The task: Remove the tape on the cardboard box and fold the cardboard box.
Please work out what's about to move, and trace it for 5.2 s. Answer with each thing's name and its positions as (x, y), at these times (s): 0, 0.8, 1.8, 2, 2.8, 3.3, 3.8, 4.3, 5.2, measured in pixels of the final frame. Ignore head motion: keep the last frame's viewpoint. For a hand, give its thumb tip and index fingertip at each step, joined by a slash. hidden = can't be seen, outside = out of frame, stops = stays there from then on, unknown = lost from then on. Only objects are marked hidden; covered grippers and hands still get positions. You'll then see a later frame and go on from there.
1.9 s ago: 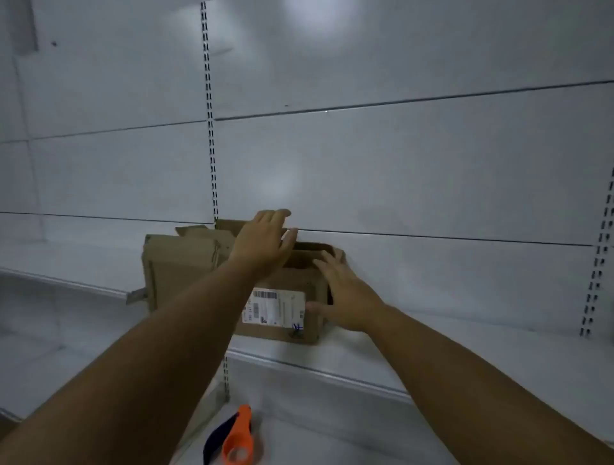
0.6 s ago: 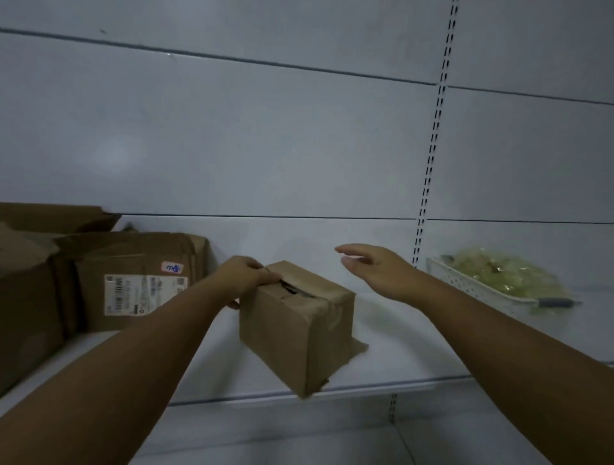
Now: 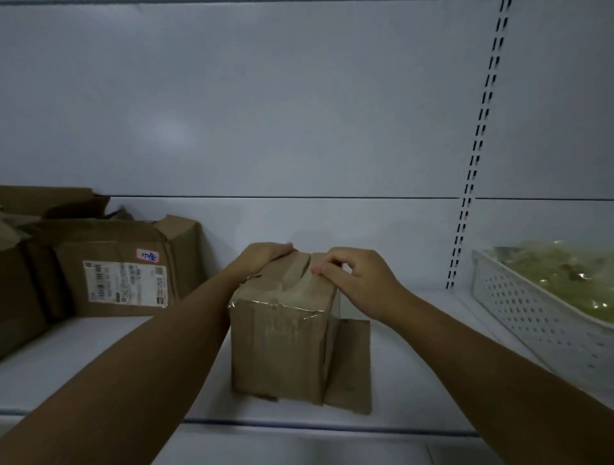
small cardboard box with shipping label: (286, 331) (332, 325) (325, 314) (326, 312) (330, 300) (311, 313) (309, 310) (321, 313) (309, 312)
strip of clear packing tape: (288, 283) (288, 283) (288, 283) (275, 260) (279, 243) (277, 258) (277, 270) (290, 270) (287, 246)
left hand: (294, 245)/(298, 254) (305, 322)/(294, 264) (286, 297)/(262, 300) (268, 289)/(267, 295) (260, 234)/(272, 244) (264, 231)/(283, 258) (262, 254)/(283, 239) (296, 312)/(285, 269) (275, 242)/(274, 230)
right hand: (318, 261)/(314, 273) (299, 265)/(331, 279) (284, 287)/(280, 252) (286, 285)/(284, 245) (331, 225)/(324, 254) (267, 274)/(293, 271) (317, 289)/(298, 277) (323, 290)/(309, 283) (275, 274)/(278, 267)

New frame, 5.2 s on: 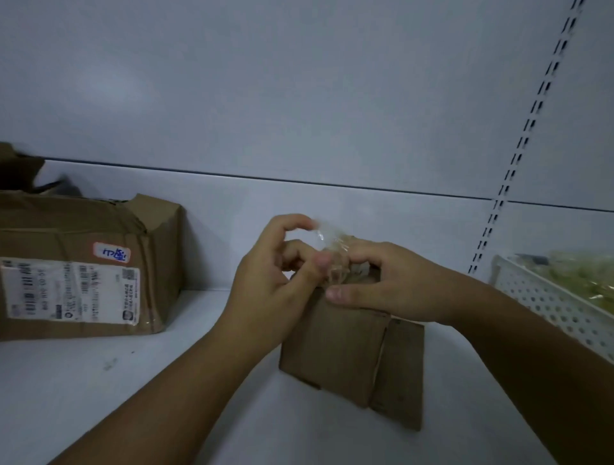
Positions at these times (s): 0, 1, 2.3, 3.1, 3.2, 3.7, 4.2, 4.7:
small cardboard box with shipping label: (347, 336) (333, 335) (335, 337) (351, 331) (358, 332) (358, 333) (339, 316) (345, 332)
strip of clear packing tape: (334, 251) (330, 245) (326, 248) (380, 261) stops
left hand: (332, 250)/(326, 230) (308, 294)/(309, 267) (290, 288)/(283, 277) (429, 375)/(384, 310) (399, 371)/(392, 314) (390, 343)/(403, 299) (395, 329)/(393, 287) (393, 288)/(396, 301)
right hand: (319, 291)/(314, 278) (322, 256)/(311, 272) (317, 252)/(298, 265) (437, 227)/(417, 236) (422, 303)/(417, 270) (429, 323)/(426, 306) (436, 315)/(433, 291) (379, 324)/(412, 304)

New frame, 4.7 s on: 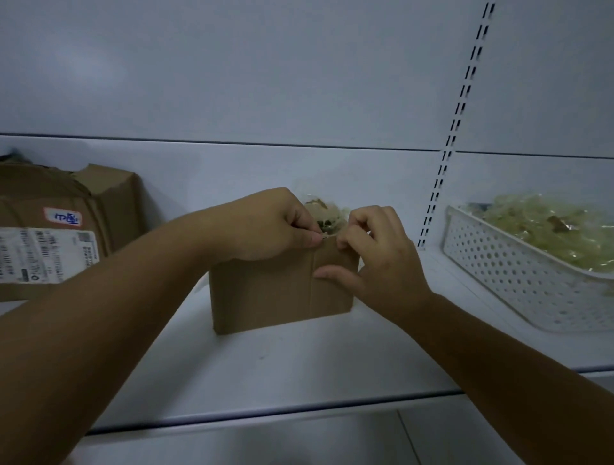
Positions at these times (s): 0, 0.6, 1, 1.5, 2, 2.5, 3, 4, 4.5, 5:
small cardboard box with shipping label: (283, 273) (282, 274) (284, 276) (286, 278) (294, 278) (304, 273) (310, 272) (257, 283) (265, 251) (265, 251)
strip of clear packing tape: (326, 211) (326, 211) (326, 211) (332, 214) (356, 212) (342, 223) (328, 202) (385, 195) (428, 213) outside
left hand: (324, 232)/(328, 244) (325, 230)/(329, 242) (323, 230)/(327, 243) (326, 229)/(326, 246) (326, 232)/(331, 239) (284, 242)/(310, 235) (298, 286)/(296, 241) (210, 252)/(250, 212) (256, 194)/(287, 166) (587, 180)/(608, 165)
right hand: (312, 265)/(345, 246) (324, 262)/(345, 254) (344, 259)/(345, 257) (335, 266)/(340, 279) (386, 203)/(390, 211) (357, 189)/(356, 199) (334, 167)/(337, 170) (405, 140)/(398, 156) (432, 191)/(424, 186) outside

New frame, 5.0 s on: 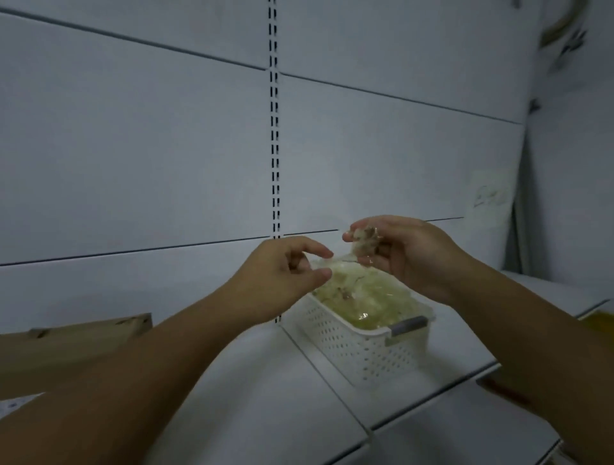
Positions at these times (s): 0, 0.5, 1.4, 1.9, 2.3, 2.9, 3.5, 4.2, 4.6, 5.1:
small cardboard box with shipping label: (62, 364) (62, 364) (62, 364) (62, 364) (74, 416) (122, 415) (80, 443) (71, 430) (108, 460) (197, 400)
strip of clear packing tape: (363, 244) (356, 300) hidden hidden hidden hidden hidden hidden hidden hidden
left hand: (327, 266)/(335, 254) (360, 279)/(355, 265) (337, 260)/(335, 241) (79, 292)/(93, 294) outside/(23, 348) outside outside outside outside/(11, 385) (86, 398)/(111, 367)
right hand: (367, 224)/(350, 232) (366, 295)/(354, 291) (370, 295)/(373, 287) (232, 277)/(231, 270) (71, 356)/(61, 337) (12, 337)/(61, 357) outside/(3, 407) outside/(11, 427) outside (138, 462)/(183, 415)

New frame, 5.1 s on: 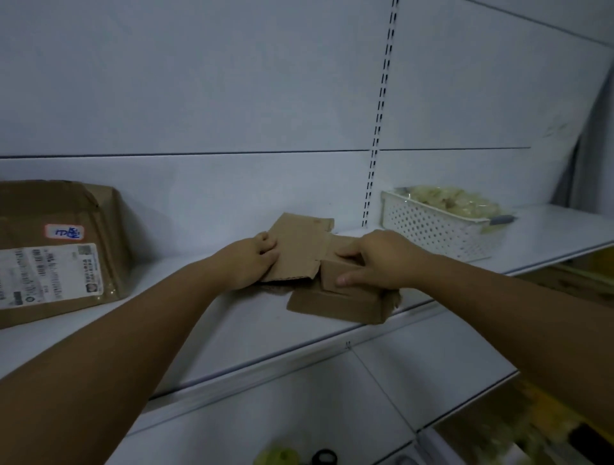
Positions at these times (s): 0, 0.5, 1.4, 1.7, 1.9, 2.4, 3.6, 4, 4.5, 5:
small cardboard box with shipping label: (321, 268) (327, 267) (329, 269) (323, 268) (325, 272) (331, 289) (354, 284) (345, 286) (323, 303) (313, 286)
left hand: (278, 247)/(277, 235) (282, 249)/(279, 234) (313, 293)/(324, 256) (319, 299)/(312, 257) (309, 279)/(310, 261) (313, 246)/(303, 224) (288, 262)/(276, 253) (298, 286)/(301, 255) (318, 256)/(312, 250) (353, 320)/(332, 229)
right hand: (332, 279)/(343, 262) (354, 279)/(340, 256) (351, 273)/(364, 271) (356, 275)/(379, 283) (351, 259)/(367, 249) (367, 247)/(395, 225) (353, 192)/(347, 197) (335, 286)/(332, 253) (358, 239)/(357, 233) (362, 254)/(356, 240)

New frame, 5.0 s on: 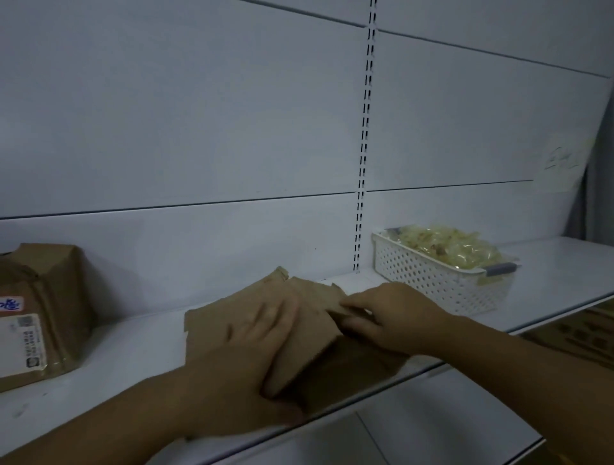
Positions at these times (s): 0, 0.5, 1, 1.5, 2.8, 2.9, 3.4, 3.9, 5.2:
small cardboard box with shipping label: (293, 345) (303, 312) (296, 316) (264, 341) (444, 310) (532, 323) outside outside outside
left hand: (312, 414)/(297, 293) (306, 254)/(304, 279) (296, 265)/(293, 284) (237, 357)/(251, 347) (383, 280)/(376, 293) (472, 287)/(460, 299) outside outside outside
right hand: (337, 317)/(333, 297) (316, 295)/(345, 242) (334, 303)/(323, 263) (284, 322)/(292, 292) (508, 275)/(531, 248) outside outside outside outside

